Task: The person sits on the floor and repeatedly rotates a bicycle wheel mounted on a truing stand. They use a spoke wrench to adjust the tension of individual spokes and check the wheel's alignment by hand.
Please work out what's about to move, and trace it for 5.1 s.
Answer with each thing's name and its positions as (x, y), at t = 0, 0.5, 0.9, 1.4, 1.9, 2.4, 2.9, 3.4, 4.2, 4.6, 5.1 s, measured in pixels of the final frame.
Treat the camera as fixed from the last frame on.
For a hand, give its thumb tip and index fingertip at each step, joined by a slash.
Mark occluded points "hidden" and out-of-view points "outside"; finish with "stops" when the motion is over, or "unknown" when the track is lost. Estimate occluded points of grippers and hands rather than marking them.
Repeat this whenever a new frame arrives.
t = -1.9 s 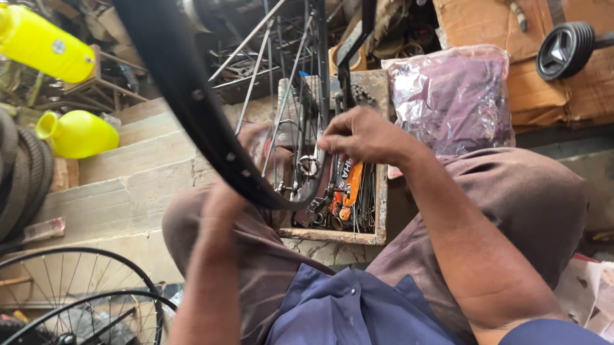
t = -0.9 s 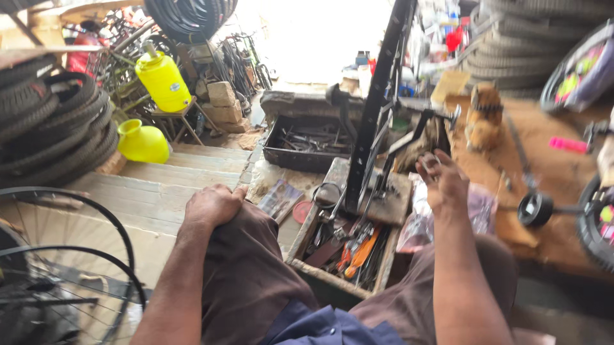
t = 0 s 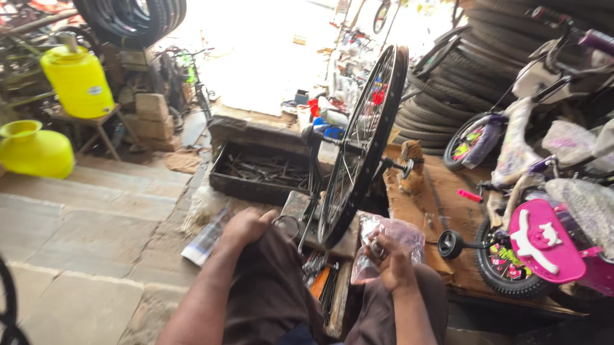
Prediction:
black spoked bicycle wheel: (363, 149) (363, 149) (363, 149) (363, 149) (310, 178) (285, 191) (287, 206) (286, 205) (288, 196) stops
round metal spoke wrench: (376, 249) (394, 251) (371, 230) (351, 243) (359, 252) hidden hidden hidden hidden hidden hidden
left hand: (276, 211)/(262, 215) (243, 231)/(235, 244) (230, 244)/(223, 260) (249, 182)/(242, 194) unknown
right hand: (381, 232)/(376, 227) (400, 231)/(391, 230) (371, 218)/(364, 218) (352, 228)/(346, 230) (357, 236)/(354, 241) (317, 257)/(323, 259) (327, 257)/(332, 258) (308, 263)/(311, 272) (302, 263)/(311, 272) stops

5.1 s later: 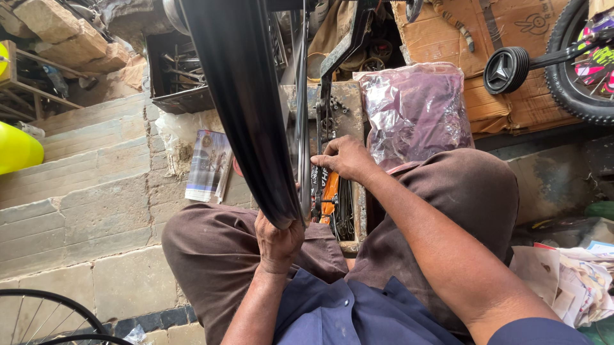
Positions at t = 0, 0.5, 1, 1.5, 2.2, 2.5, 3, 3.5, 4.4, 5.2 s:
left hand: (295, 200)/(299, 189) (300, 202)/(297, 187) (305, 202)/(293, 183) (306, 203)/(296, 187) (303, 203)/(294, 184) (304, 202)/(296, 186) (304, 203)/(294, 184) (304, 202)/(295, 185) (294, 239)/(262, 201) (288, 215)/(267, 200)

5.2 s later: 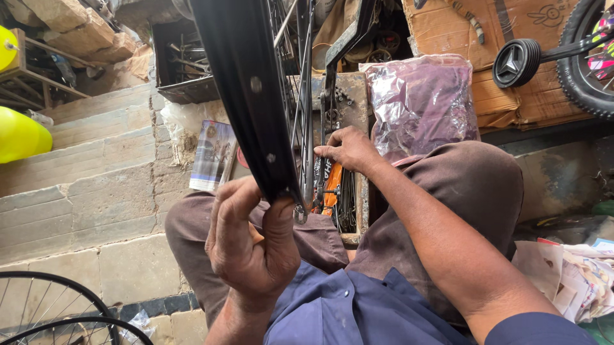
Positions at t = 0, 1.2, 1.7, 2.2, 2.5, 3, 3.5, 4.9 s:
black spoked bicycle wheel: (259, 96) (238, 97) (217, 92) (191, 86) (191, 81) (192, 84) (190, 86) (180, 84)
round metal spoke wrench: hidden hidden (303, 149) (292, 161) (289, 160) (298, 146) (290, 153) (290, 164)
left hand: (290, 203)/(269, 188) (289, 201)/(289, 184) (287, 200)/(284, 185) (275, 146)/(287, 144) (279, 145)/(290, 139) (282, 148)/(284, 134) (279, 146)/(286, 142) (272, 145)/(278, 147)
right hand: (314, 152)/(329, 154) (319, 143)/(323, 143) (306, 150)/(303, 137) (294, 150)/(291, 150) (291, 155)/(294, 144) (301, 138)/(297, 131) (295, 156)/(291, 150) (298, 169)/(299, 168)

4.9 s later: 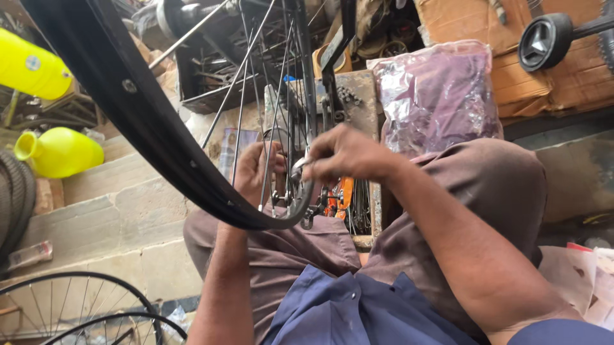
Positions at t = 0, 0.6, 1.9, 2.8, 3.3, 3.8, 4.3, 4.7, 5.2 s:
black spoked bicycle wheel: (192, 101) (203, 100) (193, 106) (188, 106) (186, 109) (186, 111) (188, 108) (188, 105) (214, 66)
round metal spoke wrench: (300, 169) (306, 161) (300, 175) (304, 164) (267, 175) (287, 182) (293, 183) (295, 187) (317, 176)
left hand: (283, 151)/(290, 151) (293, 149)/(301, 141) (319, 179)/(298, 168) (294, 169)/(297, 164) (270, 171)/(279, 157) (294, 193)/(291, 174) (305, 190)/(293, 177) (239, 148)/(244, 143) (258, 89)/outside
right hand: (308, 173)/(309, 172) (316, 160)/(311, 145) (308, 129)/(316, 132) (293, 138)/(300, 124) (292, 141)/(305, 105) (293, 147)/(308, 102) (292, 147)/(299, 114) (303, 168)/(314, 170) (317, 185)/(310, 178)

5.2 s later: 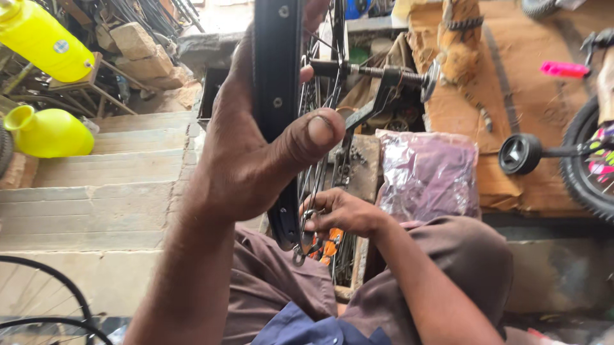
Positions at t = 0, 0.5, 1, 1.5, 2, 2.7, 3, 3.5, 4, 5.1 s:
black spoked bicycle wheel: (293, 110) (321, 116) (354, 124) (352, 128) (344, 133) (340, 136) (332, 140) (302, 150) (263, 140) (257, 146)
round metal spoke wrench: (310, 218) (377, 161) (373, 189) hidden hidden hidden hidden hidden (314, 199) (311, 198)
left hand: (337, 139)/outside (284, 189)/(312, 121) (291, 228)/(271, 213) (302, 229)/(284, 216) (309, 236)/(302, 214) (315, 237)/(310, 220) (310, 240)/(304, 227) (274, 201)/(276, 189) (296, 173)/(298, 158) (304, 201)/(307, 186)
right hand: (308, 226)/(303, 219) (374, 168)/(370, 150) (362, 164)/(358, 169) (347, 196)/(352, 197) (345, 195)/(350, 194) (344, 195)/(350, 199) (339, 197)/(348, 201) (330, 196)/(342, 197) (316, 203)/(313, 189) (316, 198)/(311, 181)

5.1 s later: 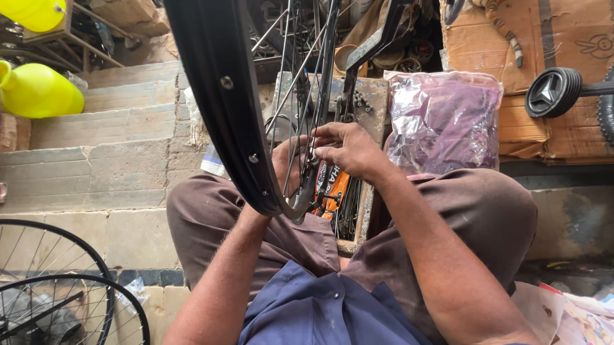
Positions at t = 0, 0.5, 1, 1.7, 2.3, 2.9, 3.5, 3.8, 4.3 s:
black spoked bicycle wheel: (251, 96) (247, 94) (250, 95) (239, 103) (226, 95) (206, 86) (228, 91) (218, 87) (201, 85)
round metal spoke wrench: (313, 151) (311, 158) (310, 158) (296, 181) (275, 147) (293, 171) (273, 186) (274, 194) (268, 161)
left hand: (306, 155)/(308, 139) (301, 151)/(303, 131) (303, 144)/(306, 135) (286, 186)/(308, 169) (289, 154)/(288, 144) (310, 167)/(300, 157) (254, 182)/(303, 138) (272, 186)/(300, 154) (265, 157)/(270, 141)
right hand: (318, 152)/(312, 134) (316, 150)/(313, 140) (315, 155)/(313, 146) (306, 131)/(324, 98) (304, 131)/(322, 102) (300, 138)/(316, 108) (331, 117)/(311, 122) (319, 125)/(310, 109) (302, 128)/(321, 98)

